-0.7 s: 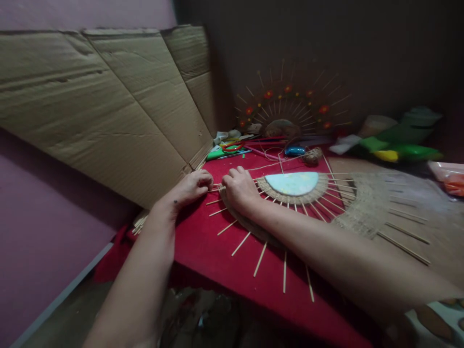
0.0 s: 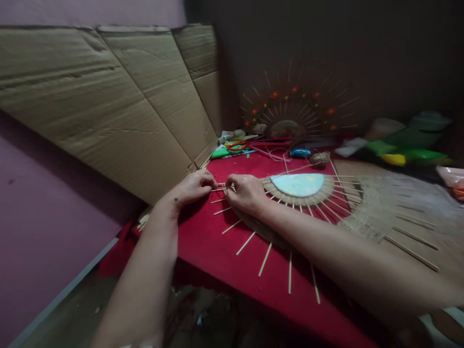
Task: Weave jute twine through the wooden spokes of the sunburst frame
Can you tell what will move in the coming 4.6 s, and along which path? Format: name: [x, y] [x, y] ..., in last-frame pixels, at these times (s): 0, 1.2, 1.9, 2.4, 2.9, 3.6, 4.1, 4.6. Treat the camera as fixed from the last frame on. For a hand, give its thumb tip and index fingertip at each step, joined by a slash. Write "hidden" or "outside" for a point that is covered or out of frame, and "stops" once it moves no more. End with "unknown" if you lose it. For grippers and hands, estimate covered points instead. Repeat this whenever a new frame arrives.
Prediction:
left hand: [212, 189]/[216, 191] [214, 190]/[214, 191] [222, 186]/[223, 186] [218, 182]/[222, 182] [222, 197]/[228, 196] [217, 214]/[220, 217] [214, 220]/[217, 223] [217, 214]/[217, 219]
right hand: [228, 187]/[227, 188] [224, 197]/[225, 198] [228, 207]/[231, 209] [231, 210]/[232, 212] [236, 213]/[239, 216] [228, 218]/[230, 223] [222, 222]/[227, 223] [222, 234]/[228, 237]

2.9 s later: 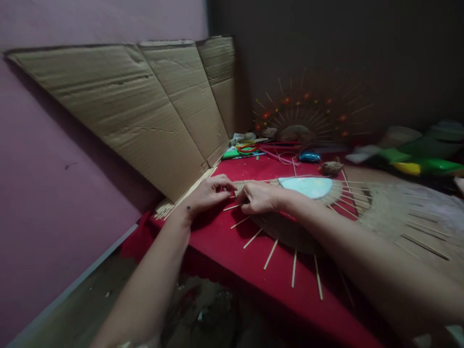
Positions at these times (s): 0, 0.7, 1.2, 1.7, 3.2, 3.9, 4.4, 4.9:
left hand: [232, 194]/[237, 193] [227, 209]/[229, 212] [224, 214]/[226, 217] [226, 209]/[226, 214] [231, 211]/[244, 205] [227, 211]/[239, 195] [248, 232]/[258, 230] [246, 238]/[258, 234]
right hand: [244, 209]/[247, 212] [237, 214]/[238, 219] [232, 216]/[235, 219] [230, 228]/[236, 232] [264, 223]/[266, 226] [270, 235]/[273, 241] [274, 242]/[272, 251] [263, 255]/[260, 266]

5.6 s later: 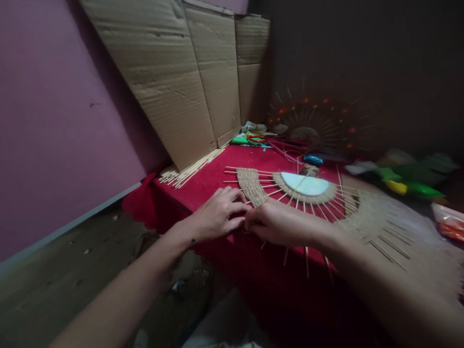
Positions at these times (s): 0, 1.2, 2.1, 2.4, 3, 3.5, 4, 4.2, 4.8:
sunburst frame of wooden spokes with woven jute and white half-disc: [304, 199] [306, 198] [306, 198] [306, 198] [306, 197] [305, 197] [311, 198] [313, 198] [316, 199]
left hand: [248, 219]/[252, 217] [249, 226]/[253, 217] [247, 225]/[250, 216] [247, 225]/[252, 215] [248, 226]/[252, 214] [248, 226]/[253, 208] [253, 214]/[257, 207] [276, 224]/[281, 218] [275, 224]/[283, 220]
right hand: [255, 226]/[252, 237] [260, 219]/[251, 217] [251, 216]/[246, 213] [256, 215]/[249, 214] [262, 213]/[257, 213] [301, 224]/[301, 232] [308, 233]/[297, 237] [309, 235]/[299, 237] [310, 245]/[305, 246]

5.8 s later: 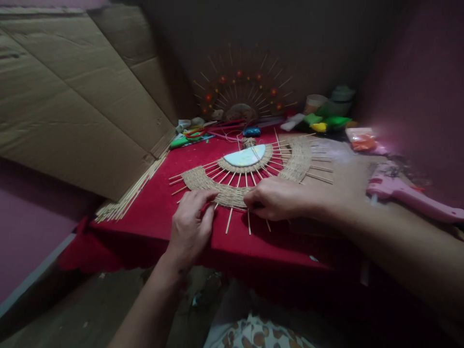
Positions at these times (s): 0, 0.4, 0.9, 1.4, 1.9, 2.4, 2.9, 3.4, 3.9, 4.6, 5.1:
left hand: [214, 204]/[220, 196] [243, 216]/[248, 215] [243, 222]/[249, 224] [248, 225]/[248, 226] [252, 225]/[250, 224] [240, 212]/[247, 215] [256, 212]/[254, 209] [248, 203]/[246, 208] [256, 204]/[252, 209] [271, 207]/[273, 210] [265, 203]/[268, 205]
right hand: [258, 209]/[257, 214] [263, 213]/[257, 219] [264, 227]/[266, 237] [260, 235]/[266, 244] [262, 241]/[269, 250] [275, 207]/[275, 211] [273, 197]/[272, 204] [294, 187]/[292, 195] [298, 217]/[303, 225] [300, 226]/[297, 235] [294, 192]/[294, 199]

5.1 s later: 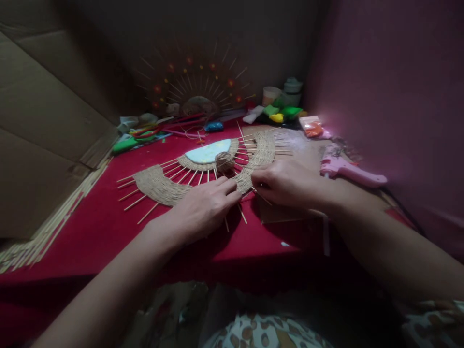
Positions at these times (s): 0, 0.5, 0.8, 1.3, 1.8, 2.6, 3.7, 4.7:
ball of jute twine: [224, 161] [224, 161] [224, 161] [222, 154] [196, 127] stops
left hand: [234, 201]/[238, 202] [234, 202]/[238, 201] [236, 197]/[235, 198] [228, 164]/[220, 159] [188, 129]/[174, 108] [255, 185]/[257, 186] [252, 181]/[248, 188] [247, 179]/[246, 187]
right hand: [260, 185]/[262, 192] [261, 182]/[261, 185] [261, 181]/[260, 186] [260, 184]/[261, 189] [265, 185]/[266, 195] [275, 188]/[273, 197] [281, 178]/[280, 186] [277, 164]/[274, 166]

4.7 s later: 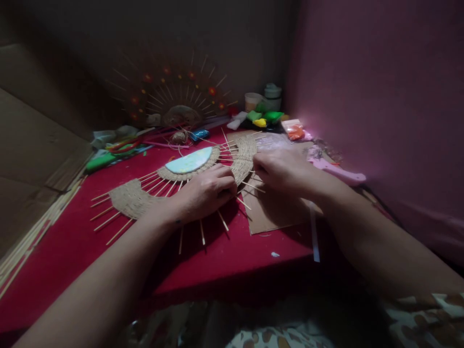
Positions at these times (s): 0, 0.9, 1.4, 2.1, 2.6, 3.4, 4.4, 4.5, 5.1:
sunburst frame of wooden spokes with woven jute and white half-disc: [191, 178] [195, 180] [192, 180] [190, 179] [190, 178] [186, 173] [185, 174] stops
left hand: [233, 190]/[232, 198] [188, 170]/[179, 166] [189, 166]/[188, 159] [225, 207]/[226, 209] [237, 210]/[242, 208] [231, 194]/[229, 197] [226, 195]/[227, 201] [226, 195]/[226, 202] [221, 193]/[220, 202]
right hand: [262, 171]/[259, 173] [252, 171]/[251, 175] [228, 203]/[228, 208] [260, 190]/[260, 195] [263, 191]/[262, 198] [276, 196]/[269, 207] [267, 171]/[263, 175] [268, 173]/[266, 179] [275, 175]/[271, 179]

